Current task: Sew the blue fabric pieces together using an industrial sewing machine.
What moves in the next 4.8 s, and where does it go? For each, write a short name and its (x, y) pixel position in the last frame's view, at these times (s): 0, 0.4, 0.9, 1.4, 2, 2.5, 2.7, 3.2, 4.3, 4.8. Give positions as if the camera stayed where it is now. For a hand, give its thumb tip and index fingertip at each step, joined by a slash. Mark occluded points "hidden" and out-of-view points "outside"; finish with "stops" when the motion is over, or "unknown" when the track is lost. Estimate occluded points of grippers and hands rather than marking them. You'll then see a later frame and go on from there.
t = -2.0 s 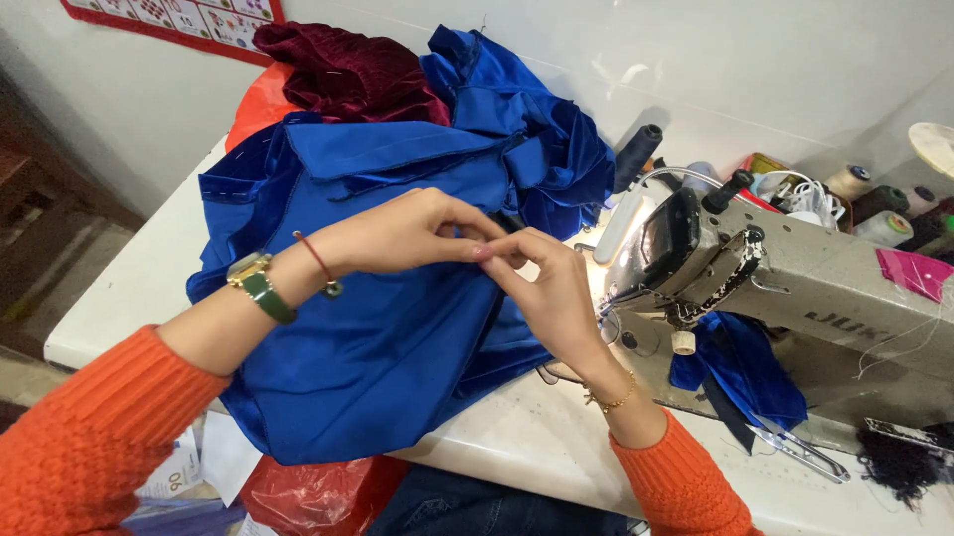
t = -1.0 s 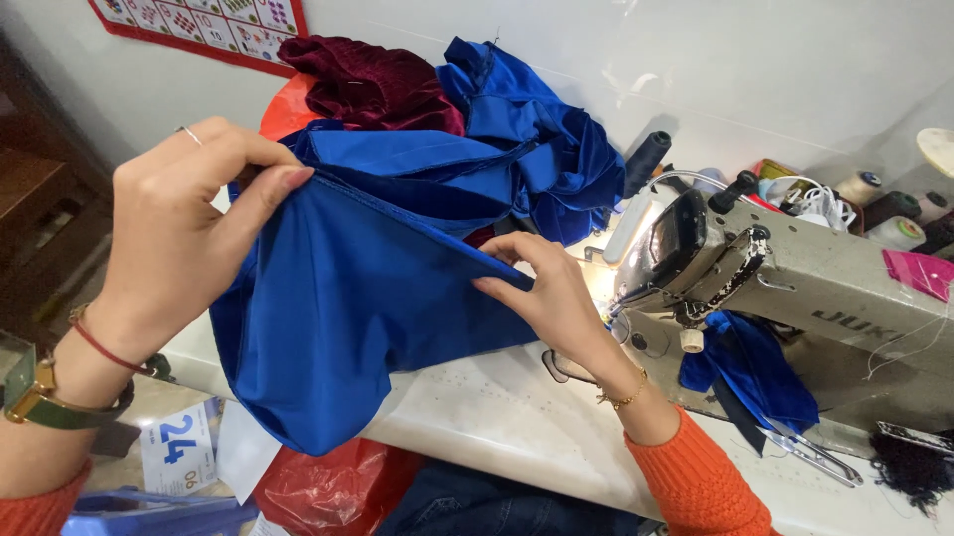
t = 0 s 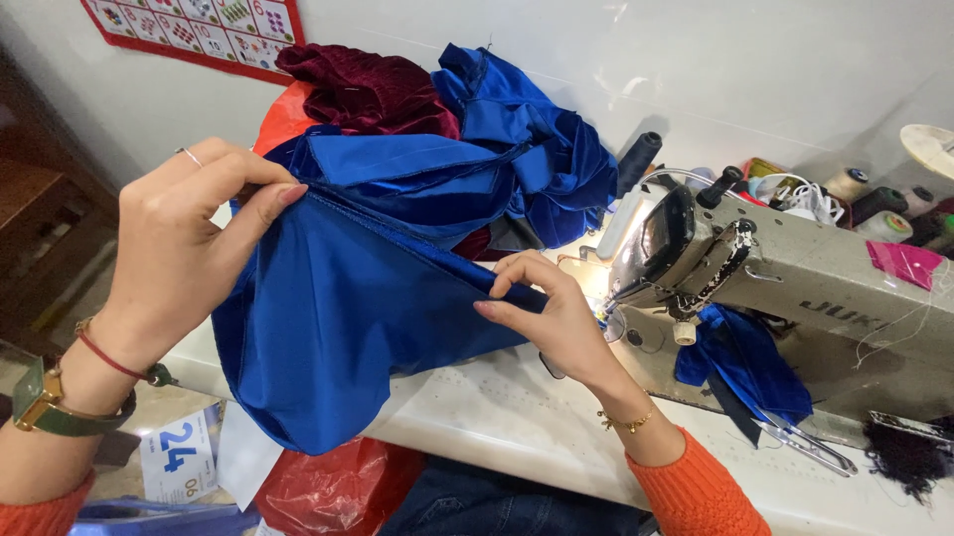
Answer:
blue fabric garment: (358, 283) (364, 286) (413, 289) (414, 301) (411, 306) (408, 307) (415, 308) (416, 305) (407, 314) (413, 322)
left hand: (294, 182)/(290, 192) (292, 195)/(290, 211) (523, 365)/(520, 354) (589, 432)/(587, 407) (555, 367)/(535, 370) (553, 357)/(533, 356) (555, 344)/(536, 349) (582, 395)/(575, 376) (559, 521)/(607, 508) outside/(612, 524)
right hand: (479, 304)/(496, 299) (490, 289)/(505, 294) (570, 512)/(586, 509) outside outside outside outside outside (663, 380)/(623, 384) (633, 413)/(626, 411)

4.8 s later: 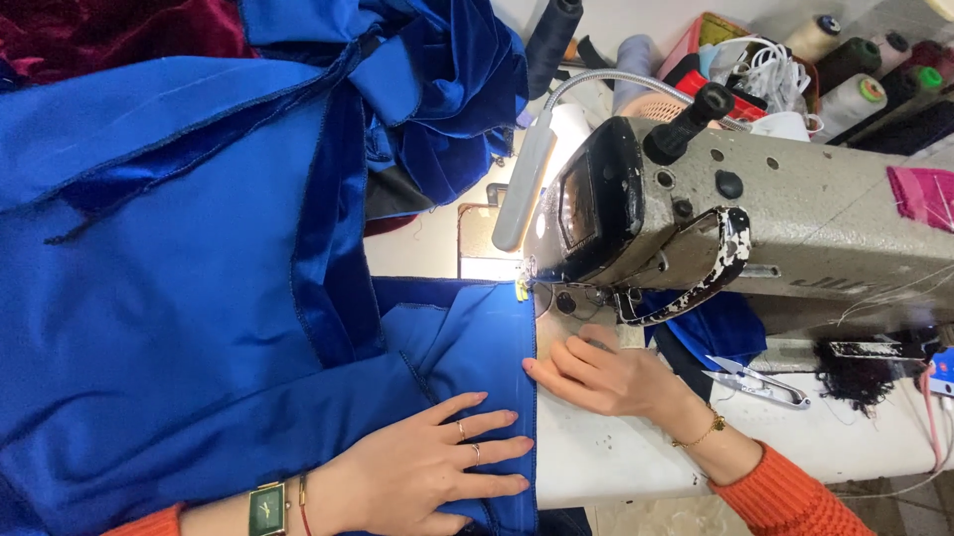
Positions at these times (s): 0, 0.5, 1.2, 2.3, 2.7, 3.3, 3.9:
blue fabric garment: (231, 313) (232, 303) (237, 304) stops
left hand: (472, 523)/(527, 490) (483, 528)/(527, 491) (477, 515)/(524, 488) (492, 454)/(533, 427) (491, 440)/(532, 412) (495, 418)/(536, 390) (499, 406)/(539, 378)
right hand: (543, 355)/(534, 359) (555, 349)/(536, 357) (538, 377)/(530, 358) (561, 374)/(543, 361) (564, 384)/(559, 349) (572, 382)/(550, 362) (567, 385)/(559, 369)

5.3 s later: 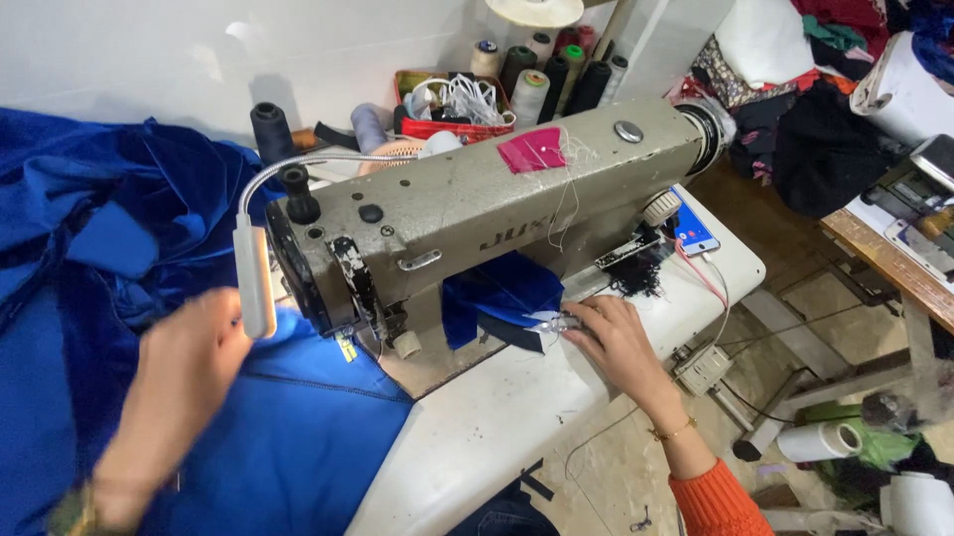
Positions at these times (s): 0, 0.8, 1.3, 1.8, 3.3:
blue fabric garment: (224, 417) (36, 521) outside outside outside
metal thread snips: (558, 320) (489, 384) (292, 470) (253, 480) (436, 433)
left hand: (247, 327)/(226, 343) (250, 387)/(255, 397) (240, 395)/(243, 407) (255, 397)/(259, 406) (395, 417)/(403, 433)
right hand: (565, 336)/(564, 306) (511, 373)/(495, 373) (325, 411)/(321, 462) (299, 400)/(288, 454) (424, 436)/(412, 389)

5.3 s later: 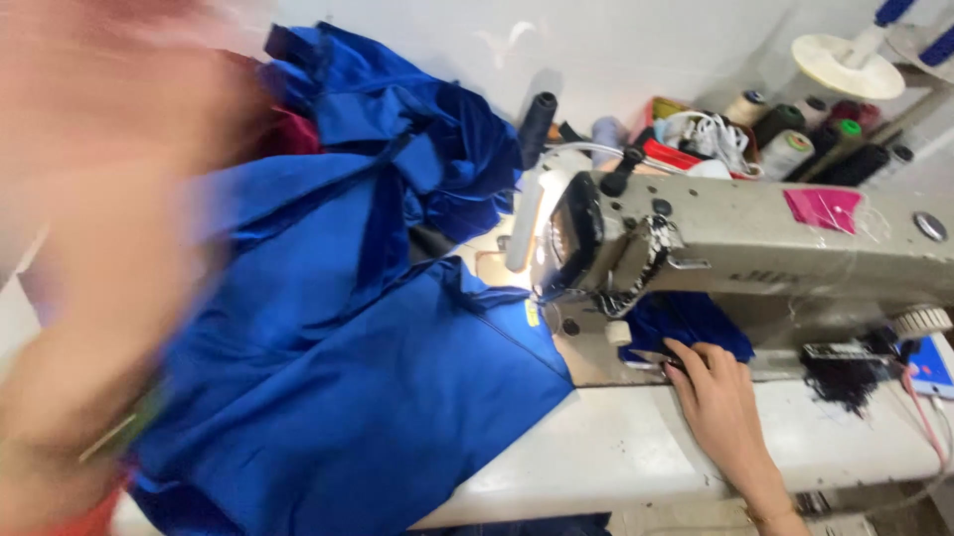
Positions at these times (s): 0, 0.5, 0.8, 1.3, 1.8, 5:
blue fabric garment: (328, 365) (340, 346) (294, 390) (300, 397) (307, 393) (238, 379)
metal thread snips: (659, 359) (629, 308) stops
left hand: (199, 49)/(166, 7) (389, 140)/(379, 147) (366, 217)/(360, 229) (352, 309)/(340, 274) (336, 284)/(339, 271) unknown
right hand: (671, 372)/(672, 341) (618, 392)/(613, 361) (465, 362)/(456, 319) (360, 281)/(363, 270) (366, 280)/(363, 266) (423, 504)/(443, 492)

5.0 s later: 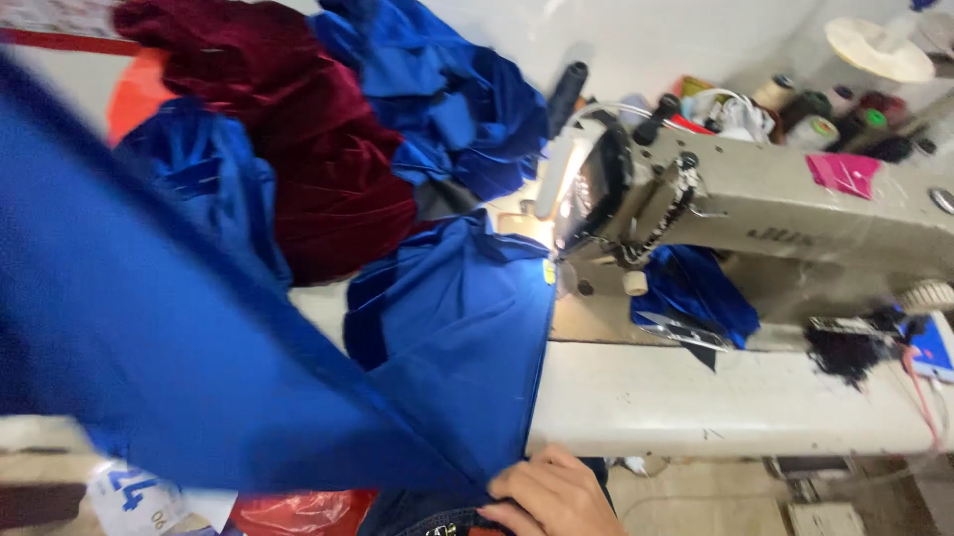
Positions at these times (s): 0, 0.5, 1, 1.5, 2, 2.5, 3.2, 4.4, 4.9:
blue fabric garment: (283, 365) (340, 286) (342, 283) (340, 284) (343, 292) (327, 296) (312, 310) (349, 310) (353, 314)
right hand: (476, 505)/(494, 494) (520, 485)/(525, 488) (521, 484)/(531, 490) (534, 514)/(524, 516) (526, 505)/(529, 507) (575, 381)/(562, 369) (567, 307)/(538, 294) (598, 335)/(597, 337) (586, 350)/(577, 363)

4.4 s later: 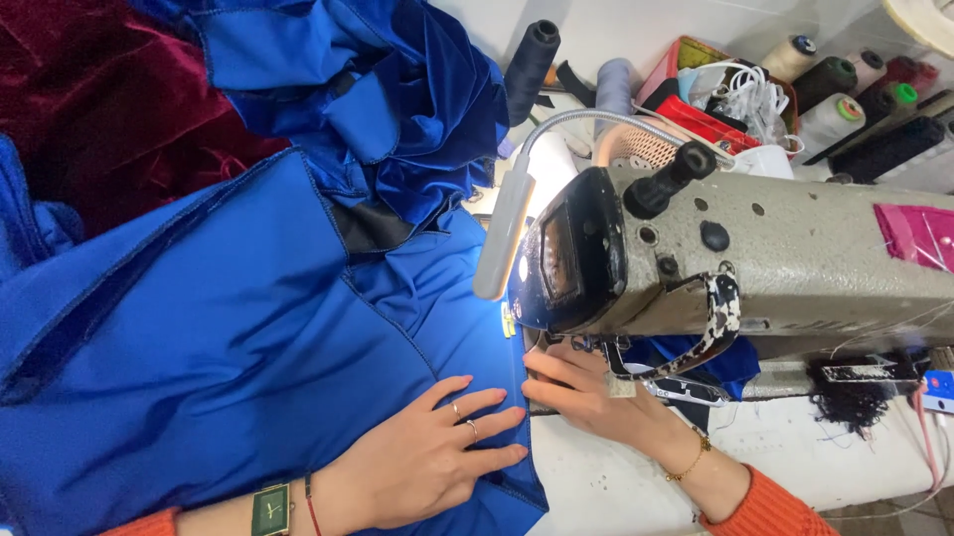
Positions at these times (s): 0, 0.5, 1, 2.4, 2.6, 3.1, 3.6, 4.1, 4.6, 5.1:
blue fabric garment: (253, 365) (260, 368) (265, 357) (279, 341) (318, 356) (283, 353) (240, 403) (57, 399) outside (163, 445)
left hand: (482, 482)/(521, 459) (486, 449)/(523, 430) (486, 416)/(525, 398) (513, 304)/(518, 273) (371, 146)/(330, 120) (344, 170)/(345, 177) (274, 247)/(287, 228) outside outside outside
right hand: (567, 373)/(565, 377) (553, 385)/(543, 401) (551, 404)/(531, 387) (565, 369)/(548, 357) (564, 360)/(544, 345) (493, 368)/(483, 348) (305, 246)/(303, 231) (273, 329)/(291, 297) (264, 258)/(265, 247) outside

